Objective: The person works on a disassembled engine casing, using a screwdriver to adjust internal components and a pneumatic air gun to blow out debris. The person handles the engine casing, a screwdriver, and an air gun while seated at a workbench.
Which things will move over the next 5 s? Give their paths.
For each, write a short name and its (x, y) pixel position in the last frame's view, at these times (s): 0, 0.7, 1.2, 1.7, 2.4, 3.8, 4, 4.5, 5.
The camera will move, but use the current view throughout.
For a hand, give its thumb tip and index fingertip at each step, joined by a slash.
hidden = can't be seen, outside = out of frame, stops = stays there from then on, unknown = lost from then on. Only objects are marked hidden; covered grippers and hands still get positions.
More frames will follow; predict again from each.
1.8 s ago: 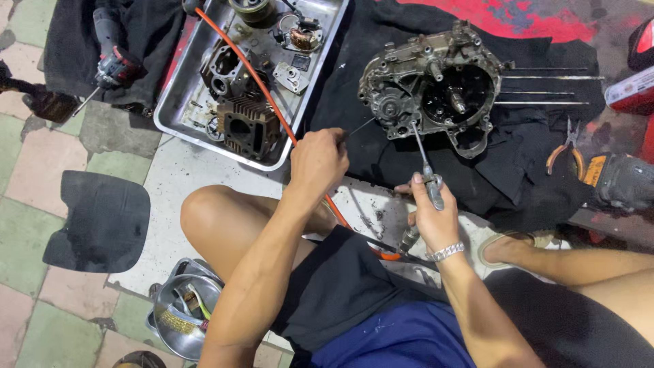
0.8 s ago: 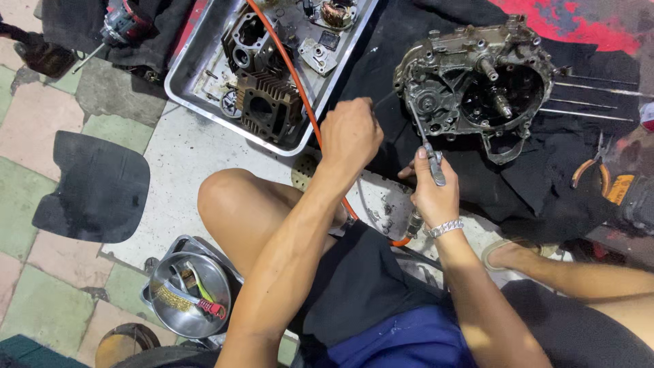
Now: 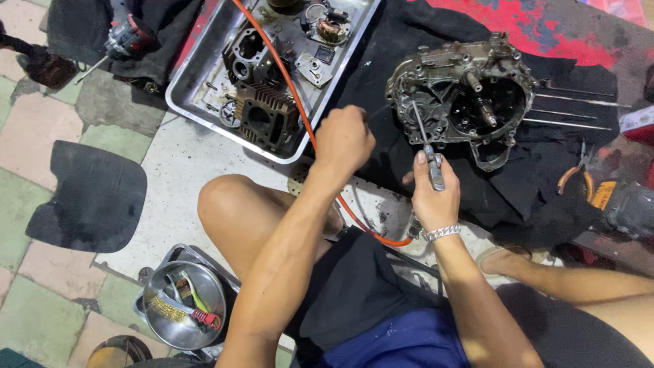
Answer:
metal air blow gun: (433, 168) (446, 164) (472, 167) (469, 170) (470, 171) (480, 173) (479, 171) stops
yellow-handled screwdriver: (368, 116) (361, 105) (359, 102) (367, 105) (404, 116) (409, 85) (407, 92) (406, 94) (412, 93)
left hand: (362, 129)/(362, 122) (356, 114)/(356, 111) (360, 108)/(357, 106) (366, 110)/(363, 109) (397, 126)/(399, 112) (395, 96)/(405, 83) (391, 101)/(399, 90) (392, 105)/(401, 91) (395, 105)/(404, 92)
right hand: (419, 152)/(415, 169) (435, 147)/(429, 163) (464, 151)/(454, 164) (460, 153)/(448, 166) (463, 156)/(449, 166) (476, 158)/(460, 165) (473, 157)/(458, 165) stops

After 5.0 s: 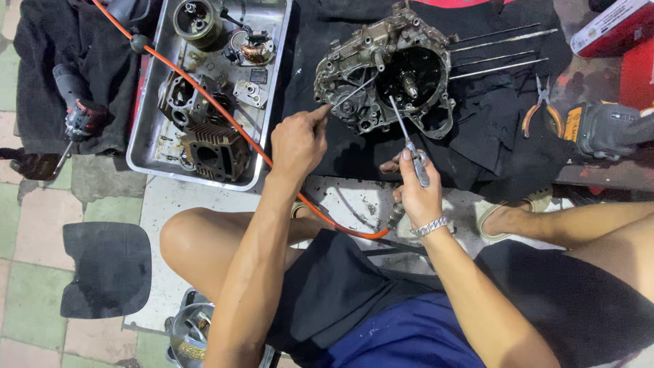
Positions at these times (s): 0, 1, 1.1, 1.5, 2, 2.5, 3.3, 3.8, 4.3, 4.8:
metal air blow gun: (417, 164) (428, 158) (431, 156) (422, 158) (404, 152) (414, 163) (455, 156) (455, 192) (428, 215) (432, 207)
yellow-handled screwdriver: (336, 104) (368, 129) (370, 125) (361, 123) (341, 128) (338, 129) (340, 129) (371, 152) (405, 163) (392, 136)
left hand: (324, 119)/(330, 105) (374, 140)/(384, 140) (373, 134)/(383, 135) (361, 136)/(369, 136) (346, 140)/(356, 143) (342, 140)/(353, 143) (343, 139)/(354, 145) (378, 163)/(380, 165) (394, 177)/(396, 170) (387, 144)/(389, 130)
right hand: (406, 150)/(398, 162) (417, 146)/(409, 156) (420, 146)/(412, 152) (412, 149)/(404, 159) (389, 142)/(386, 162) (397, 160)/(392, 176) (448, 146)/(436, 150) (456, 188)/(451, 188) (433, 210)/(433, 207) (491, 329)/(436, 268)

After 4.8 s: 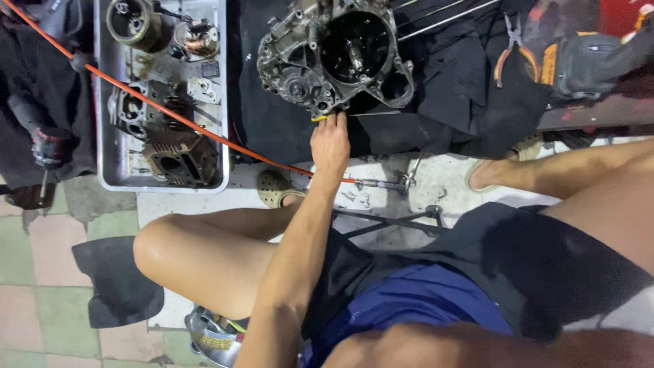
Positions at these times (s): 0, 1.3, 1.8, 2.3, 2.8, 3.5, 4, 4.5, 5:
yellow-handled screwdriver: (345, 116) hidden hidden (381, 106) (361, 136) (400, 116) (409, 121) (431, 107) (445, 80)
left hand: (340, 126)/(339, 111) (407, 67)/(401, 77) (405, 70)/(399, 88) (366, 132)/(354, 129) (342, 140)/(343, 128) (404, 134)/(401, 126) (410, 128)/(415, 122) (424, 112)/(432, 126) (390, 132)/(390, 137)
right hand: (349, 364)/(309, 295) (423, 97)/(422, 77) (420, 97)/(421, 86) (441, 131)/(438, 115) (429, 137)/(428, 130) (399, 118)/(398, 124) (404, 110)/(408, 118) (419, 89)/(421, 99) (450, 83)/(455, 81)

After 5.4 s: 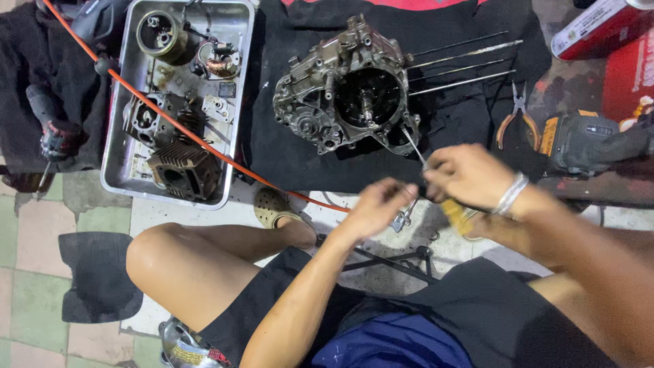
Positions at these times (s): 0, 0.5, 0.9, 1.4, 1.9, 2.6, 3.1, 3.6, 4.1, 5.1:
yellow-handled screwdriver: (434, 179) (367, 166) (364, 163) (369, 156) (346, 147) (355, 146) (368, 145) (371, 158) stops
left hand: (410, 191)/(408, 196) (359, 182)/(357, 183) (355, 174)/(352, 177) (357, 158)/(350, 181) (342, 151)/(329, 163) (355, 149)/(341, 159) (364, 154)/(354, 166) (367, 167)/(357, 181) (365, 165)/(355, 179) (367, 160)/(354, 167)
right hand: (428, 172)/(429, 167) (369, 159)/(372, 162) (370, 156)/(370, 160) (371, 160)/(367, 163) (383, 153)/(379, 156) (410, 145)/(414, 128) (411, 143)/(416, 127) (411, 142)/(414, 127) (410, 145)/(414, 129) (406, 145)/(416, 127)

